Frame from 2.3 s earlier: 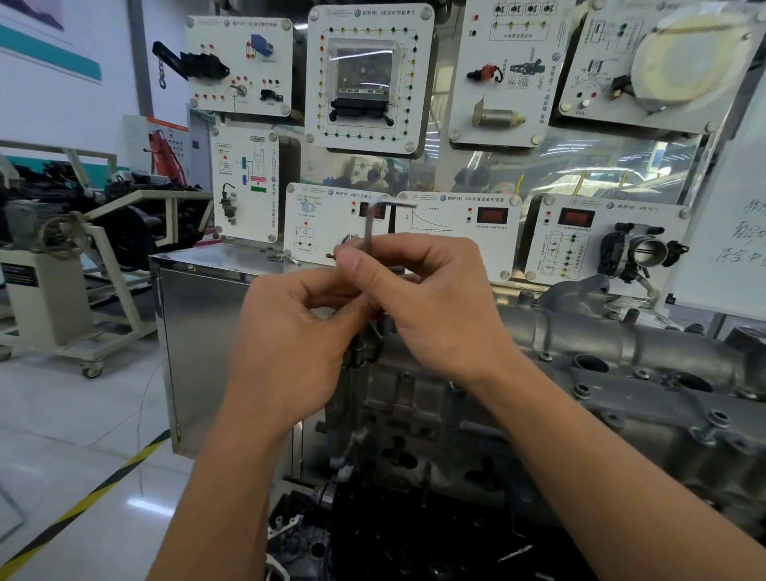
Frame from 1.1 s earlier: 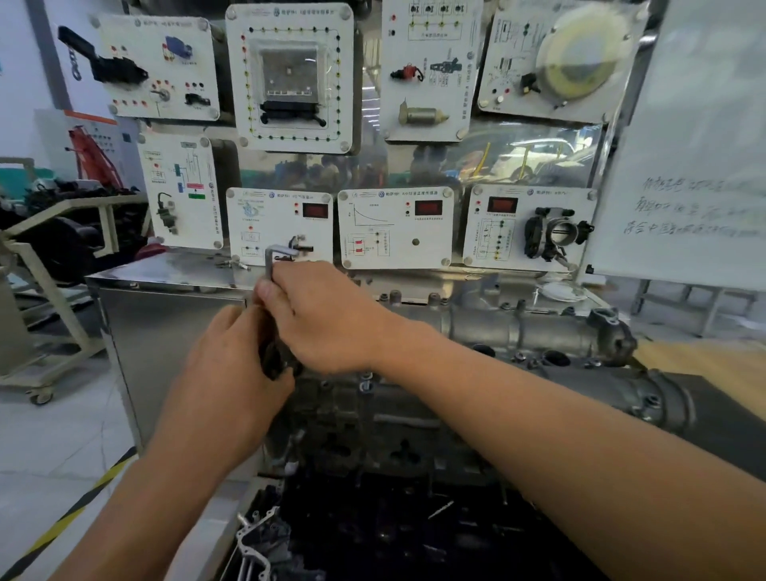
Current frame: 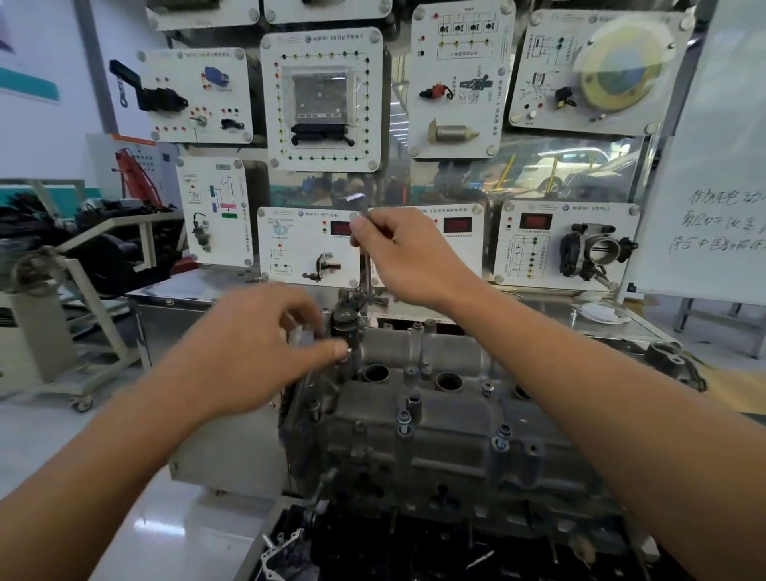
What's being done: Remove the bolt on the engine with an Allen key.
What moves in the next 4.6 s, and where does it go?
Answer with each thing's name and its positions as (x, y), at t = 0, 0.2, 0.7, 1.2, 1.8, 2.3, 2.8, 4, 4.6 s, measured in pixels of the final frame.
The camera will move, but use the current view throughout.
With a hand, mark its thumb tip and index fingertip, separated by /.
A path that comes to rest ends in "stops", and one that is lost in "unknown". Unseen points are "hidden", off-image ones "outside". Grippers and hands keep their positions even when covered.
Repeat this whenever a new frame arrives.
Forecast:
silver L-shaped Allen key: (363, 249) (364, 244) (361, 265) (359, 271) (358, 270) (359, 266) (360, 263) (350, 264) hidden
left hand: (351, 344)/(326, 333) (360, 266)/(358, 244) (369, 283)/(372, 292) (369, 283)/(372, 293) (363, 276)/(369, 288) (348, 285)/(350, 303) (366, 278)/(369, 290) (361, 279)/(362, 297) (352, 287)/(356, 294)
right hand: (356, 216)/(361, 253) (356, 213)/(368, 247) (351, 244)/(361, 264) (355, 250)/(362, 267) (344, 247)/(347, 241) (341, 228)/(360, 261) (359, 223)/(348, 244) (357, 228)/(342, 218) (314, 231)/(341, 265)

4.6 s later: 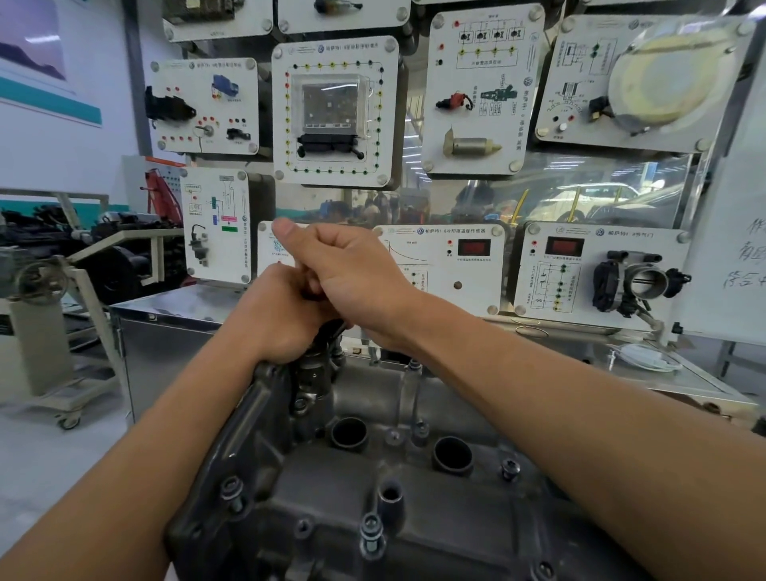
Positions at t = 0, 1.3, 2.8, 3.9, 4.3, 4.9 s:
left hand: (331, 307)/(332, 318) (354, 293)/(353, 314) (351, 300)/(347, 314) (343, 293)/(344, 301) (344, 302)/(339, 308) (329, 306)/(325, 315)
right hand: (276, 228)/(308, 275) (299, 227)/(297, 243) (299, 226)/(296, 251) (281, 213)/(299, 249) (321, 226)/(330, 249) (300, 214)/(291, 252)

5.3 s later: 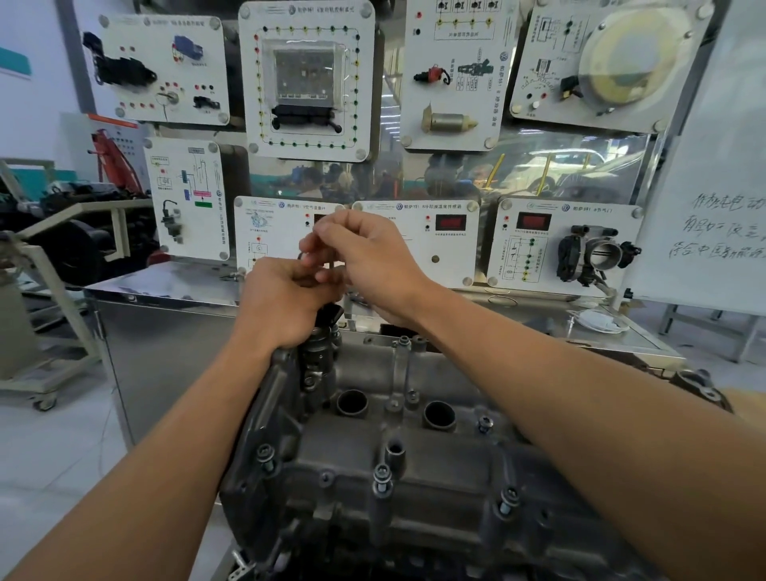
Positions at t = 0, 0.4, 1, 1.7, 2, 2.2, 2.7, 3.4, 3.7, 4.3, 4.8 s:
left hand: (339, 288)/(335, 293) (342, 278)/(345, 285) (339, 282)/(342, 288) (320, 288)/(322, 300) (325, 289)/(326, 301) (341, 278)/(343, 288) (340, 283)/(343, 294) (339, 276)/(343, 287) (338, 278)/(343, 277) (330, 288)/(324, 297) (337, 279)/(345, 279)
right hand: (320, 231)/(312, 239) (312, 219)/(309, 232) (306, 231)/(336, 245) (283, 223)/(293, 256) (290, 222)/(309, 262) (310, 228)/(310, 230) (297, 204)/(294, 234) (314, 226)/(348, 236) (308, 221)/(324, 222) (263, 227)/(309, 255) (315, 212)/(322, 221)

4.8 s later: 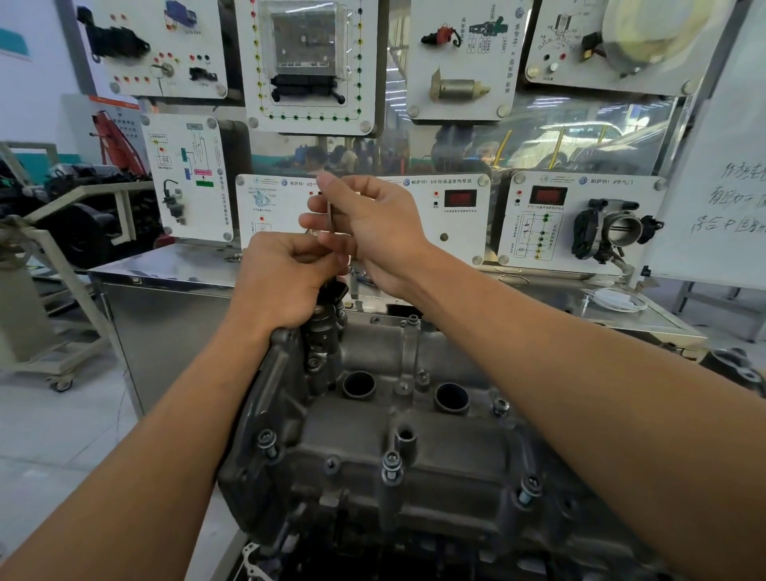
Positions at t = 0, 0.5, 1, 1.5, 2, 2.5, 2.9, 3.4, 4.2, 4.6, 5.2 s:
left hand: (342, 255)/(350, 255) (340, 258)/(331, 266) (342, 257)/(352, 261) (351, 251)/(347, 244) (335, 253)/(348, 255) (346, 258)/(333, 259) (337, 254)/(345, 252) (334, 246)/(356, 238) (327, 247)/(345, 248) (344, 254)/(331, 255) (347, 257)/(326, 264)
right hand: (316, 181)/(323, 191) (293, 189)/(295, 198) (314, 206)/(319, 204) (312, 237)/(315, 236) (325, 226)/(318, 237) (317, 233)/(321, 241) (319, 233)/(318, 242) (331, 218)/(327, 227) (318, 229)/(321, 233) (319, 225)/(318, 240) (320, 239)/(326, 245)

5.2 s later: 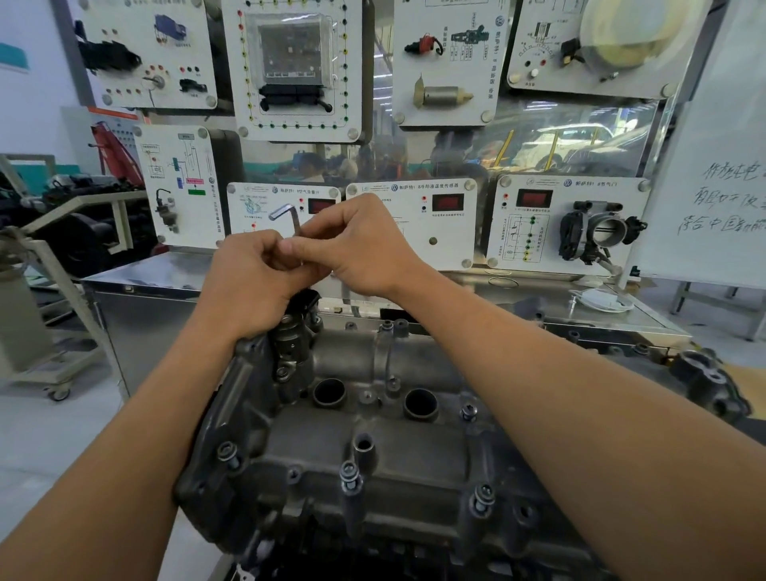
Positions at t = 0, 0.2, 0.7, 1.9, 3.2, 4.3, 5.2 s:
silver L-shaped Allen key: (299, 243) (304, 243) (305, 243) (407, 261) (391, 272) (393, 267) (391, 257)
left hand: (321, 263)/(299, 270) (311, 255)/(323, 267) (338, 274)/(314, 307) (317, 279)/(323, 270) (392, 288)/(399, 275) (401, 286)/(395, 294) (397, 279)/(391, 290)
right hand: (293, 245)/(300, 251) (304, 235)/(306, 253) (304, 234)/(305, 260) (405, 230)/(393, 253) (392, 248)/(390, 270) (401, 204)/(389, 224) (383, 198)/(377, 212)

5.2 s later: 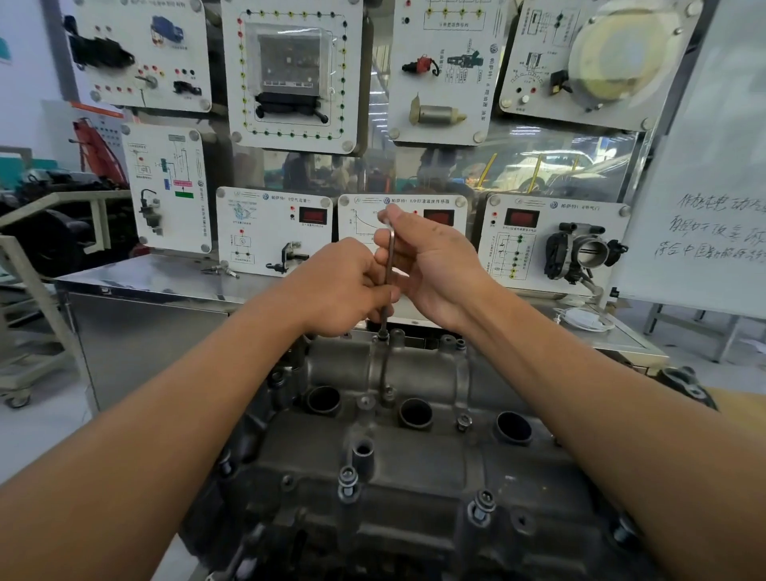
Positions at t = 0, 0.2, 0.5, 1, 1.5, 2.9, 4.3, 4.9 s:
silver L-shaped Allen key: (389, 270) (387, 280) (386, 275) (387, 273) (384, 287) (386, 282) (388, 272) (388, 275)
left hand: (393, 291)/(386, 303) (394, 290)/(383, 303) (393, 293)/(381, 300) (396, 289)/(384, 299) (399, 297)/(393, 290) (389, 308)/(389, 301) (399, 300)/(393, 304) (385, 301)/(386, 304)
right hand: (384, 210)/(377, 224) (375, 197)/(367, 233) (376, 221)/(377, 237) (376, 204)/(364, 232) (353, 231)/(376, 251) (374, 267)/(377, 270) (376, 266)/(373, 267) (389, 257)/(375, 254)

